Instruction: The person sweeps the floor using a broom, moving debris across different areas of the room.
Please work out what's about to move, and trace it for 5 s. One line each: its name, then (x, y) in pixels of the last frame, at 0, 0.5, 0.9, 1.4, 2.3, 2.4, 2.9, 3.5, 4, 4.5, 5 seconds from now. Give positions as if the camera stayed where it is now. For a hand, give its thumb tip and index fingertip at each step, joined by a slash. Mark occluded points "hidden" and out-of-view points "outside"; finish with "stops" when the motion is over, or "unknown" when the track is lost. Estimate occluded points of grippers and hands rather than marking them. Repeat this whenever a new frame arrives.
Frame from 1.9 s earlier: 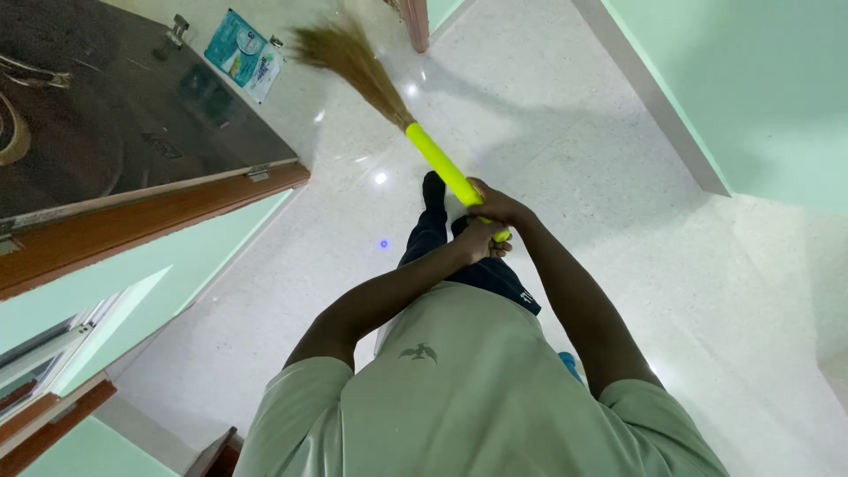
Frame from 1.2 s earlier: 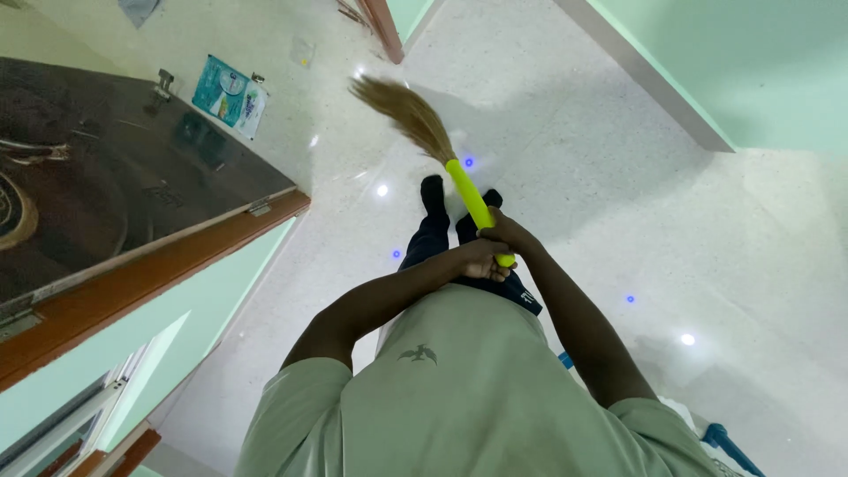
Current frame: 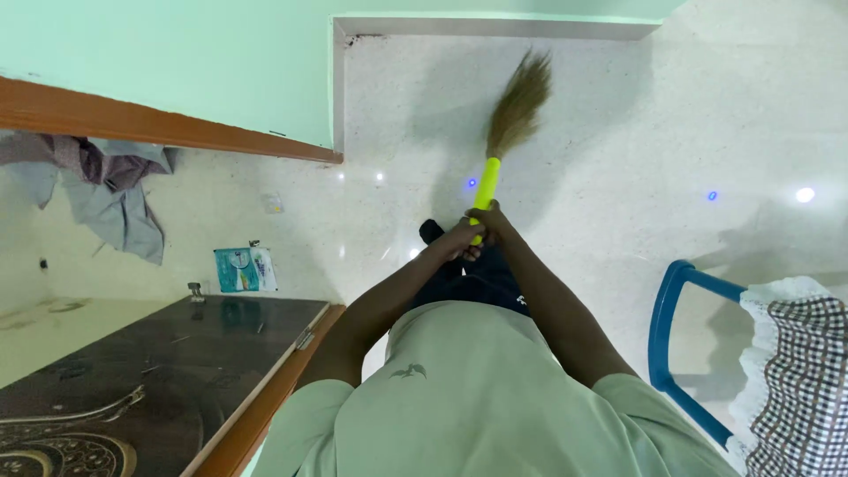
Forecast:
grass broom with neon yellow handle: (493, 159) (479, 126) (595, 162) (609, 186) (745, 97) (767, 96) (772, 92) outside outside outside outside
left hand: (485, 227)/(484, 234) (514, 223)/(511, 226) (545, 237)/(541, 228) (567, 218)/(557, 210) (676, 126)/(667, 113) (685, 122)/(677, 109) (719, 107)/(698, 97) (820, 136)/(807, 140) outside outside outside
right hand: (463, 208)/(481, 200) (486, 200)/(485, 197) (538, 208)/(529, 212) (569, 187)/(555, 190) (695, 92)/(682, 102) (707, 93)/(699, 104) (730, 76)/(714, 84) (834, 104)/(820, 118) outside outside outside

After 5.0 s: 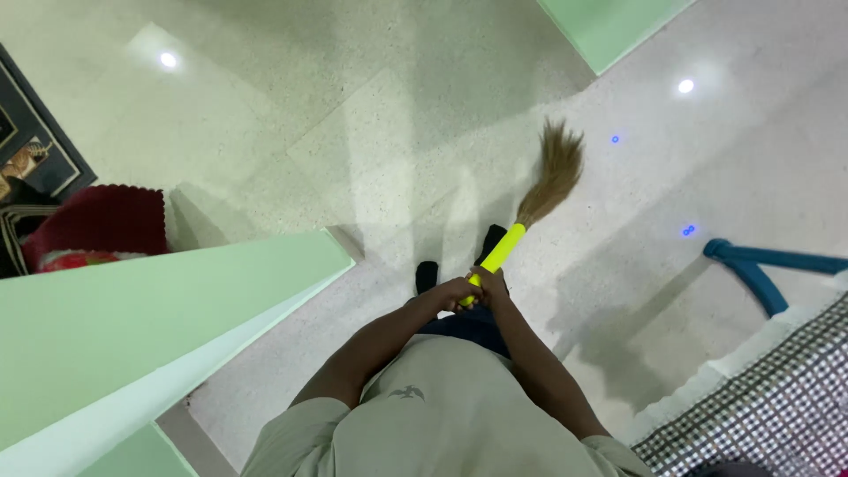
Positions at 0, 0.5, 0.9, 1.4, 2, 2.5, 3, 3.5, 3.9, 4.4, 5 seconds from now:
grass broom with neon yellow handle: (519, 225) (516, 159) (546, 129) (518, 74) (517, 72) (525, 138) (492, 200) (553, 217) (537, 240) (613, 241) (673, 270)
left hand: (485, 295)/(480, 300) (528, 232)/(525, 237) (545, 196)/(543, 202) (545, 152)/(540, 156) (543, 155)/(538, 156) (550, 194)/(551, 199) (559, 250)/(566, 256) (527, 298)/(526, 305) (537, 312)/(534, 317) (554, 311)/(548, 309) (617, 302)/(608, 303)
right hand: (472, 263)/(475, 265) (497, 212)/(501, 209) (519, 182)/(534, 178) (513, 136)/(522, 130) (511, 135)/(520, 130) (518, 190)/(529, 187) (518, 252)/(519, 226) (508, 270)/(526, 264) (514, 282)/(516, 283) (550, 278)/(564, 279) (620, 274)/(615, 280)

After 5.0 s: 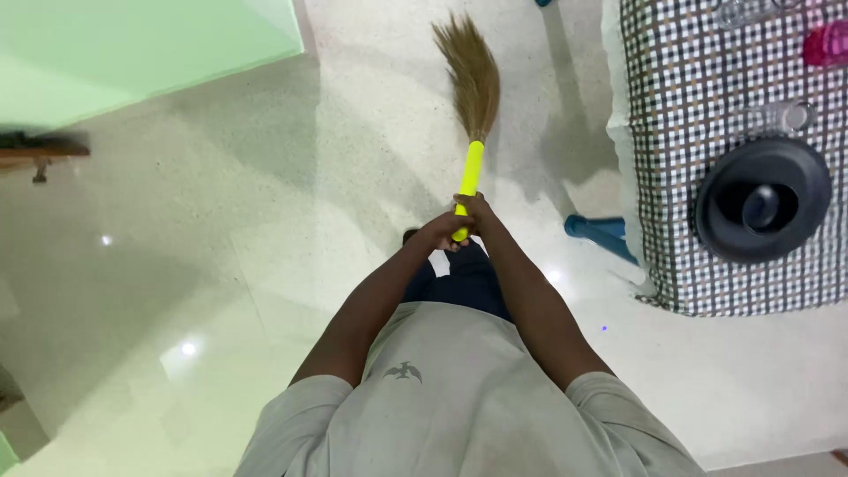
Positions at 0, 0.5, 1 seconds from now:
grass broom with neon yellow handle: (476, 142) (505, 290) (522, 262)
left hand: (474, 219)/(474, 224) (462, 320)/(454, 321) (460, 312)/(456, 306)
right hand: (455, 194)/(462, 195) (462, 282)/(452, 285) (468, 277)/(475, 276)

